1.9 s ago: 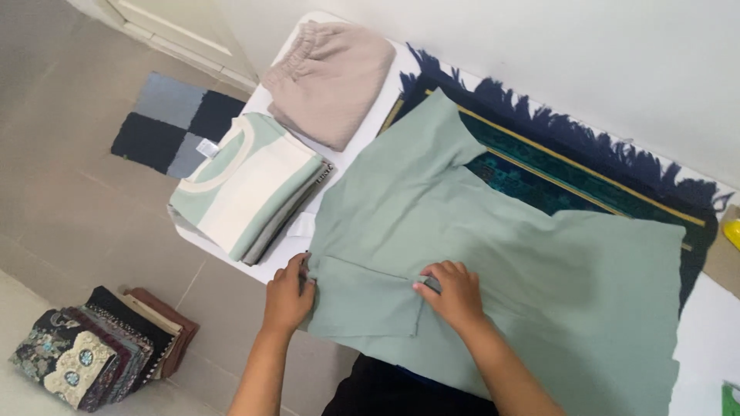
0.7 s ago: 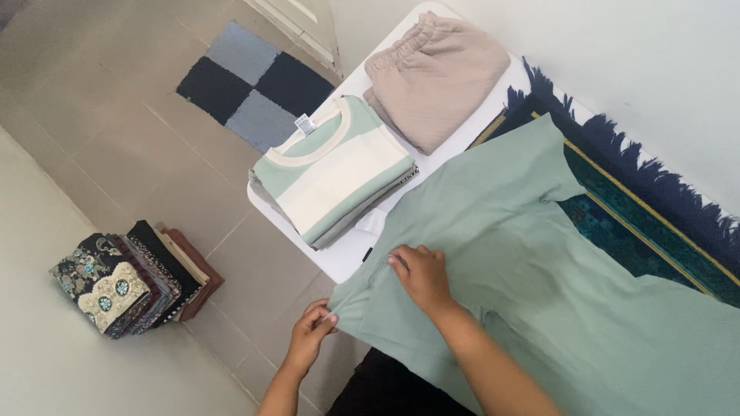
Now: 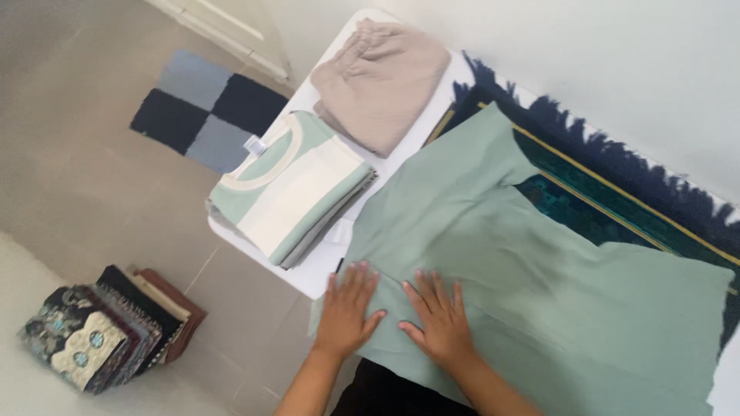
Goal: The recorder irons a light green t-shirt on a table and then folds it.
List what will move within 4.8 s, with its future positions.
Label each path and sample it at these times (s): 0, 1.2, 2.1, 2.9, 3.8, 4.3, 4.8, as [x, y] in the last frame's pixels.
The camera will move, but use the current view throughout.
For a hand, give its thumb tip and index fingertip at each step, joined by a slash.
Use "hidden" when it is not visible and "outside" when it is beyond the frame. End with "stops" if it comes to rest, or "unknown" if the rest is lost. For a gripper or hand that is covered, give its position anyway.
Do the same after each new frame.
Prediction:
light green t-shirt: [515, 289] [520, 290] [524, 312] [495, 340] [513, 348] [505, 349] [537, 341]
left hand: [379, 312]/[370, 273] [438, 145]/[437, 137] [387, 201]/[386, 191] [323, 282]/[325, 280] [375, 218]/[359, 213] [377, 218]/[366, 220] [410, 178]/[403, 172]
right hand: [400, 325]/[405, 283] [685, 285]/[690, 268] [708, 374]/[707, 362] outside [665, 389]/[676, 375] [658, 394]/[685, 405] outside

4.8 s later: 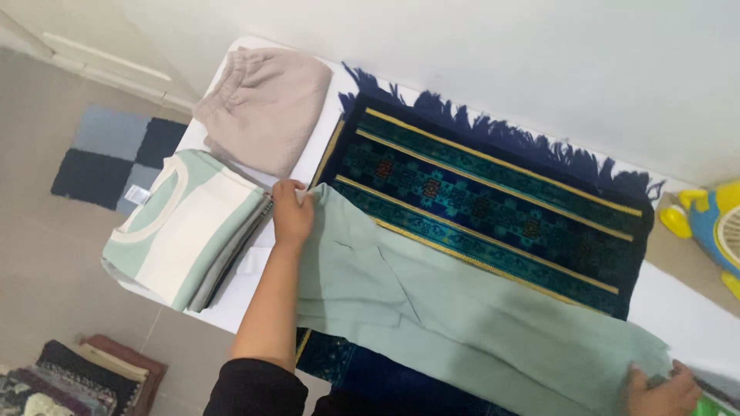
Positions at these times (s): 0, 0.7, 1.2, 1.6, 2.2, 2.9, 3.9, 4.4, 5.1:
light green t-shirt: [468, 324] [418, 290] [409, 285] [437, 299] [432, 313] [446, 319] [467, 300] [456, 325] [452, 320]
left hand: [307, 195]/[298, 191] [275, 312]/[259, 299] [258, 308]/[255, 302] [292, 246]/[286, 237] [306, 203]/[298, 205] [290, 266]/[270, 250] [319, 168]/[326, 168] [298, 245]/[293, 237] [310, 179]/[307, 183]
right hand: [635, 371]/[673, 374] [361, 302]/[351, 278] [358, 299]/[351, 281] [519, 301]/[528, 290] [620, 342]/[640, 343] outside/[590, 403] [672, 320]/[674, 328] [617, 391]/[620, 387] [605, 391]/[608, 388]

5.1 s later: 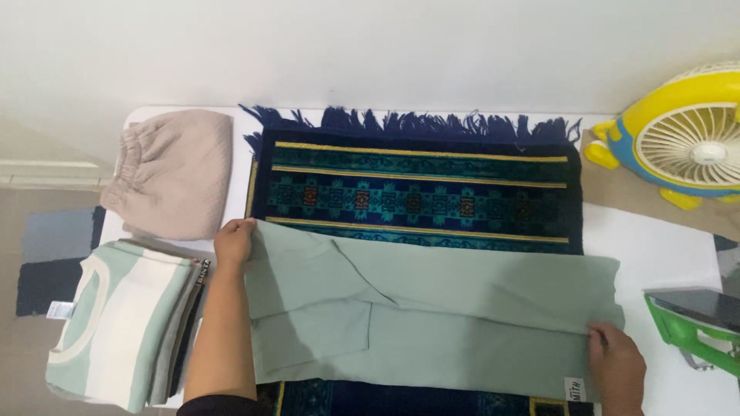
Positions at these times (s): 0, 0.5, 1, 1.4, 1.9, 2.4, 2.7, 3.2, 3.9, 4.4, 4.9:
light green t-shirt: [430, 314] [411, 308] [422, 318] [433, 323] [424, 316] [427, 321] [424, 325] [404, 329] [349, 317] [388, 314] [412, 321]
left hand: [252, 220]/[252, 225] [275, 293]/[262, 273] [249, 321]/[255, 303] [253, 303]/[234, 291] [250, 306]/[243, 304] [259, 307]/[258, 301] [264, 303]/[255, 292] [261, 350]/[246, 331] [225, 407]/[218, 400] [242, 335]/[233, 324] [281, 339]/[277, 310]
right hand: [593, 334]/[596, 330] [590, 344]/[590, 325] [612, 334]/[614, 329] [427, 313]/[423, 295] [327, 307]/[335, 292] [356, 325]/[364, 318] [356, 317]/[366, 287] [336, 301]/[340, 280] [263, 272]/[249, 241] [391, 283]/[392, 262] [552, 334]/[563, 311]

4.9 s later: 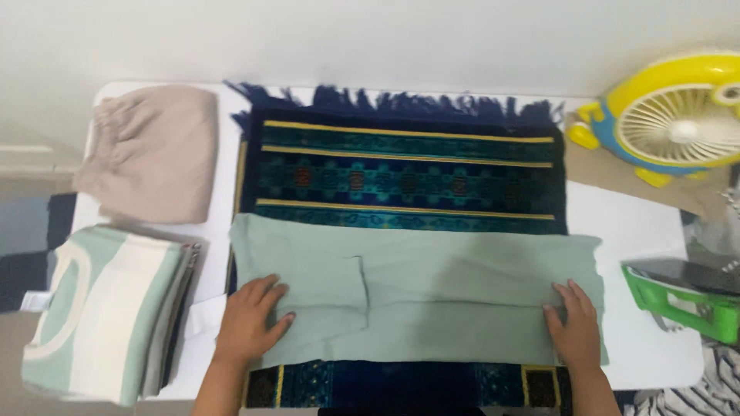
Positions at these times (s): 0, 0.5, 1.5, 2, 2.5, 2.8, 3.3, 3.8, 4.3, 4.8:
light green t-shirt: [416, 297] [410, 298] [409, 297] [418, 300] [434, 302] [434, 300] [419, 297] [416, 294] [417, 294] [425, 291]
left hand: [288, 315]/[283, 287] [258, 232]/[237, 225] [248, 233]/[242, 238] [246, 231]/[237, 245] [255, 224]/[258, 230] [249, 220]/[252, 216] [251, 219]/[251, 224] [249, 217]/[247, 223] [254, 216]/[241, 208] [356, 285]/[364, 273]
right hand: [546, 308]/[557, 287] [580, 257]/[600, 256] [567, 278]/[586, 266] [589, 296]/[604, 303] [589, 289]/[610, 297] [592, 294]/[621, 299] [592, 252]/[603, 268] [585, 240]/[592, 249] [582, 243]/[598, 244] [592, 269]/[614, 252]

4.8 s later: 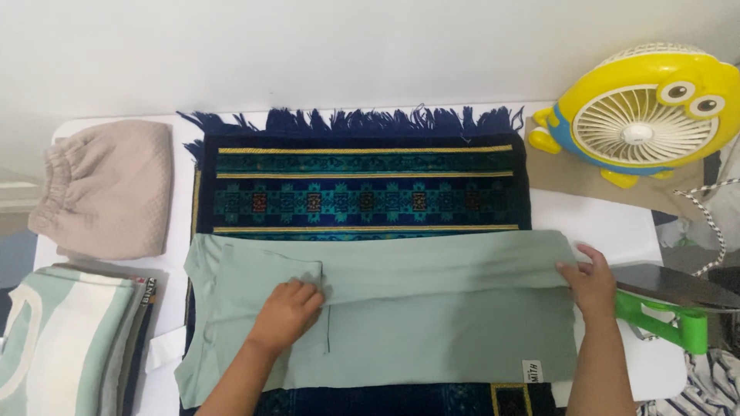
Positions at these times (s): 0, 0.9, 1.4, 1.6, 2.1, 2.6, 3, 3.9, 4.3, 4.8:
light green t-shirt: [387, 310] [392, 318] [396, 319] [391, 316] [391, 325] [367, 319] [374, 316] [380, 323] [301, 331] [308, 325]
left hand: [312, 312]/[318, 300] [248, 336]/[247, 312] [223, 339]/[222, 325] [222, 341]/[221, 328] [220, 337]/[223, 321] [240, 288]/[225, 268] [245, 265]/[224, 236] [360, 349]/[348, 317] [259, 352]/[294, 321] [281, 346]/[284, 333]
right hand: [557, 268]/[579, 248] [463, 319]/[467, 301] [328, 338]/[323, 327] [322, 350]/[318, 334] [328, 351]/[324, 339] [461, 307]/[480, 274] [506, 281]/[529, 255] [549, 315]/[575, 300] [328, 356]/[338, 304] [301, 259]/[302, 233]

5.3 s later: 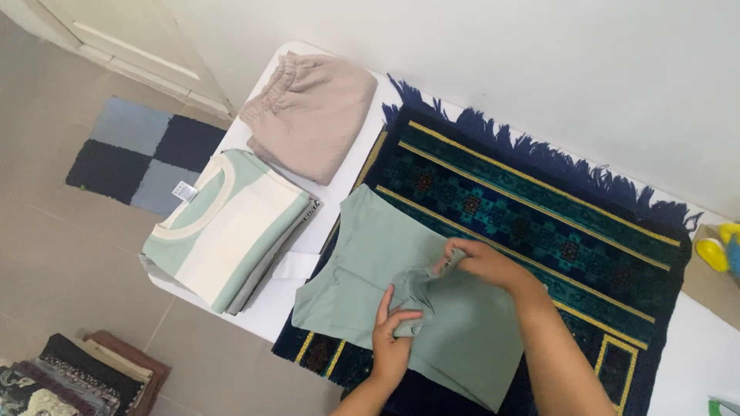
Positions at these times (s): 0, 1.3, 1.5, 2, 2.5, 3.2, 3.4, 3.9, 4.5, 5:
light green t-shirt: [410, 300] [401, 299] [398, 289] [405, 288] [554, 367] [612, 242] [535, 293] [526, 314] [545, 316] [545, 316]
green clothes iron: outside outside outside outside outside outside outside outside outside [594, 363]
left hand: [409, 336]/[418, 316] [336, 332]/[317, 323] [386, 372]/[362, 350] [470, 406]/[478, 395] [454, 363]/[462, 349] [506, 299]/[524, 295] [441, 357]/[453, 353] [421, 386]/[434, 370] outside/[519, 382] outside/[517, 414]
right hand: [459, 266]/[447, 261] [424, 239]/[431, 236] [466, 267]/[476, 260] [499, 281]/[504, 280] [663, 349]/[652, 334] [641, 344]/[640, 337] [545, 392]/[546, 387] outside outside [609, 372]/[622, 363]

